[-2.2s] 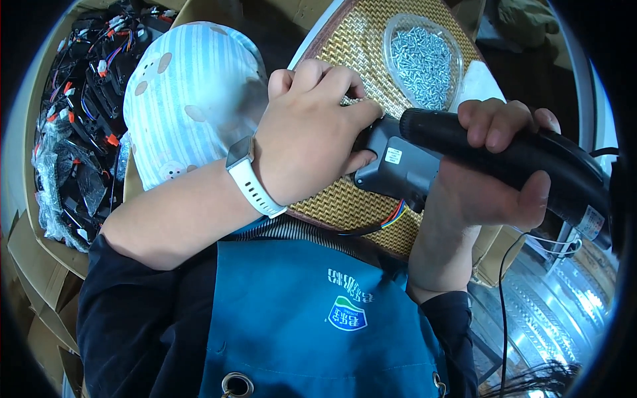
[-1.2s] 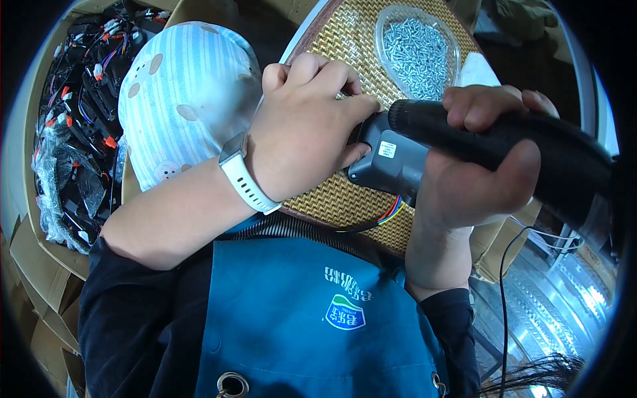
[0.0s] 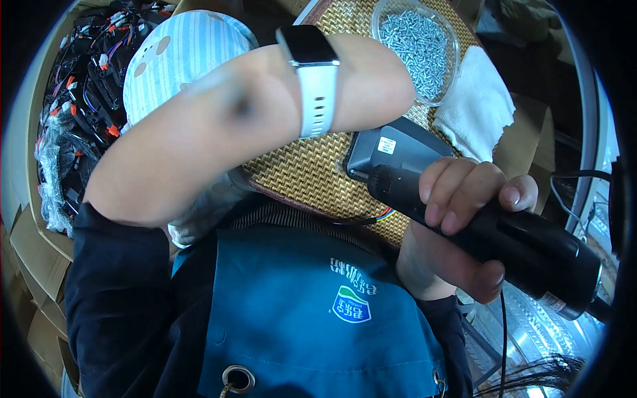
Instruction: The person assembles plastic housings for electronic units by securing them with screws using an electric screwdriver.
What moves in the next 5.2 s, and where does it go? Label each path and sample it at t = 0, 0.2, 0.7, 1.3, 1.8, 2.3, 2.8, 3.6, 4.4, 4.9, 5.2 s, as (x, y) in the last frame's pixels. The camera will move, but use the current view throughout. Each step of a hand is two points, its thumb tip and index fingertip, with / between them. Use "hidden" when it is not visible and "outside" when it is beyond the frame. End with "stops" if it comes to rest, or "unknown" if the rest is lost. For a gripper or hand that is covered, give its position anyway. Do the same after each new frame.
black electric screwdriver: (493, 234) (486, 246) (486, 242) (490, 255) (517, 212) (511, 202) (511, 208) (503, 234) (478, 264) (476, 261) (484, 245)
black plastic back cover: (398, 151) (399, 154) (399, 157) (412, 166) (407, 182) (405, 178) (404, 176) (403, 169) (408, 174) (411, 170) (416, 172)
left hand: (371, 97)/(375, 88) (363, 97)/(364, 89) (377, 103)/(383, 104) (377, 117)/(388, 106) (370, 140)/(389, 119) (373, 133)/(388, 119) (383, 124)/(389, 114) (384, 120)/(383, 109) (385, 128)/(382, 115) (438, 81)/(429, 67) (352, 169)/(419, 147)
right hand: (480, 305)/(511, 195) (470, 315)/(511, 213) (470, 294)/(511, 196) (476, 311)/(515, 219) (529, 266)/(555, 176) (523, 258)/(543, 167) (515, 266)/(542, 174) (498, 311)/(538, 223) (448, 318)/(498, 242) (456, 314)/(503, 242) (487, 272)/(514, 193)

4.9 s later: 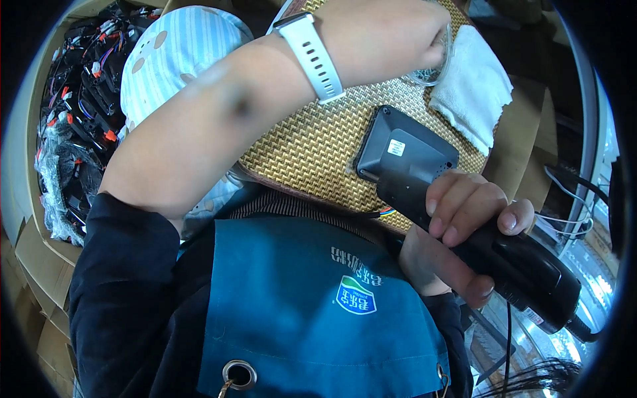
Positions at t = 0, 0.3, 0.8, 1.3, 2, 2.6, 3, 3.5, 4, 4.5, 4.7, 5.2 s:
black electric screwdriver: (483, 247) (490, 230) (493, 230) (493, 229) (523, 243) (461, 216) (481, 243) (486, 196) (455, 189) (487, 188) (538, 189) (489, 173)
black plastic back cover: (408, 151) (414, 154) (425, 144) (427, 147) (491, 129) (504, 158) (508, 189) (411, 155) (413, 155) (417, 167) (418, 193) (421, 156)
black front panel with white circuit board and wires: hidden hidden hidden hidden (459, 115) (530, 175) (531, 207) hidden hidden hidden (435, 232) (456, 205)
left hand: (432, 61)/(423, 48) (350, 157)/(418, 131) (370, 155)/(426, 123) (369, 155)/(426, 122) (400, 177)/(437, 23) (443, 180)/(501, 87) (433, 197)/(465, 86) (329, 187)/(380, 107) (348, 163)/(416, 154) (360, 171)/(417, 165) (374, 183)/(411, 176) (389, 160)/(412, 143)
right hand: (463, 305)/(511, 224) (495, 258)/(520, 174) (500, 265)/(529, 179) (506, 276)/(533, 190) (523, 280)/(530, 198) (434, 245)/(441, 169) (456, 274)/(460, 189) (490, 198)/(478, 165) (458, 192)/(444, 156) (487, 193)/(478, 157) (551, 187)/(539, 149) (484, 233)/(463, 181)

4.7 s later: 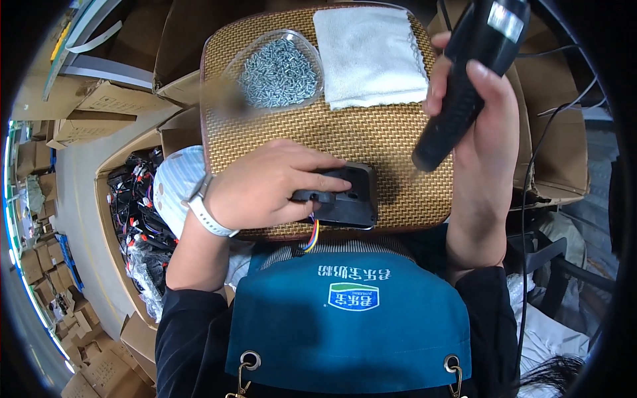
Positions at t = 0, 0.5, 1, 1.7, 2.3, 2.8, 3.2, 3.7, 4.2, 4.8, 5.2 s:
black electric screwdriver: (470, 80) (363, 134) (348, 153) (469, 111) (462, 120) (458, 124) (464, 128) (455, 88) (392, 93) (363, 116) (363, 116)
black plastic back cover: (333, 193) (308, 169) (274, 152) (312, 160) (317, 160) (318, 159) (317, 159) (326, 156) (332, 170) (256, 85) (265, 95)
black front panel with white circuit board and wires: (338, 221) (328, 189) (323, 190) hidden hidden hidden hidden hidden hidden (318, 170) (318, 170)
left hand: (305, 204)/(342, 179) (301, 183)/(312, 157) (306, 215)/(292, 185) (303, 219)/(308, 197) (319, 233)/(319, 207) (318, 232)/(319, 206) (317, 231)/(320, 204) (307, 214)/(310, 159) (309, 193)/(353, 146) (216, 73)/(282, 59) (221, 82)/(285, 70)
right hand: (471, 60)/(434, 39) (390, 193)/(344, 159) (364, 204)/(333, 181) (507, 112)/(453, 58) (485, 134)/(446, 68) (472, 161)/(434, 80) (481, 163)/(443, 85) (466, 54)/(446, 43) (387, 98)/(401, 59) (315, 28)/(308, 24) (307, 25)/(300, 40)

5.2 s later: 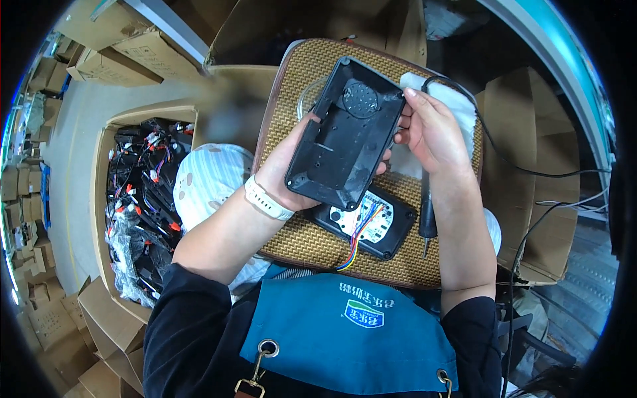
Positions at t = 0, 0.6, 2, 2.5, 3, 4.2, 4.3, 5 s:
black electric screwdriver: (428, 194) (428, 194) (428, 194) (428, 194) (428, 194) (428, 194) (428, 194) (444, 176)
black plastic back cover: (345, 133) (334, 130) (322, 131) (363, 139) (424, 79) hidden hidden hidden
left hand: (313, 102)/(373, 119) (313, 104)/(353, 109) (295, 108)/(330, 101) (312, 106)/(343, 122) (324, 118)/(324, 120) (345, 173)/(338, 156) (346, 174)/(340, 156) (343, 175)/(345, 158)
right hand: (406, 87)/(391, 94) (395, 94)/(384, 94) (393, 96)/(378, 100) (413, 113)/(401, 101) (468, 95)/(465, 86) (526, 211)/(535, 208) (526, 205)/(537, 201) (434, 130)/(439, 111)

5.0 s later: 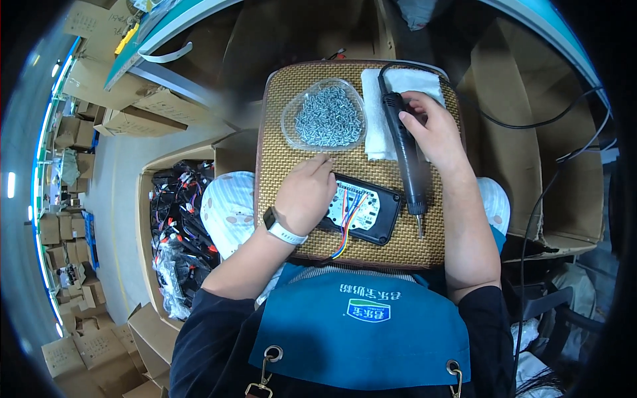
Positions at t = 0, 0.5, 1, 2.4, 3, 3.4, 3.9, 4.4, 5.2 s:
black electric screwdriver: (406, 151) (406, 151) (406, 150) (426, 150) (424, 145) (437, 136) (432, 138) (433, 132) (438, 132)
left hand: (329, 176)/(329, 161) (298, 168)/(302, 161) (328, 240)/(351, 192) (275, 78)/(277, 85) (179, 224)/(169, 231) (210, 246)/(203, 263) (181, 273)/(188, 282) (188, 271)/(185, 274) (217, 286)/(205, 282)
right hand: (402, 114)/(405, 95) (404, 113)/(404, 95) (399, 122)/(406, 95) (417, 134)/(421, 95) (422, 141)/(426, 100) (433, 132)/(432, 99) (432, 140)/(431, 100) (431, 137)/(434, 100) (436, 137)/(440, 101)

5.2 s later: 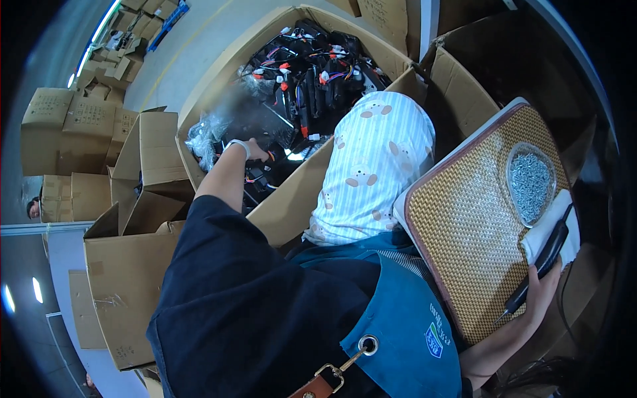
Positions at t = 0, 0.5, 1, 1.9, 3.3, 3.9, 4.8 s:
black electric screwdriver: (539, 267) (540, 265) (540, 265) (537, 271) (535, 266) (541, 276) (542, 367)
black electronic unit with cable and red connector: hidden hidden hidden (240, 148) (294, 50) (378, 188) (491, 279)
left hand: (264, 160)/(252, 144) (231, 158)/(227, 162) (258, 139)/(256, 151) (235, 138)/(238, 147) (295, 66)/(285, 68) (343, 157)/(368, 121) (473, 300)/(508, 278)
right hand: (535, 267)/(558, 254) (537, 266)/(557, 252) (536, 268)/(557, 254) (534, 271)/(556, 256) (529, 268)/(555, 254) (532, 282)/(548, 266) (546, 369)/(564, 347)

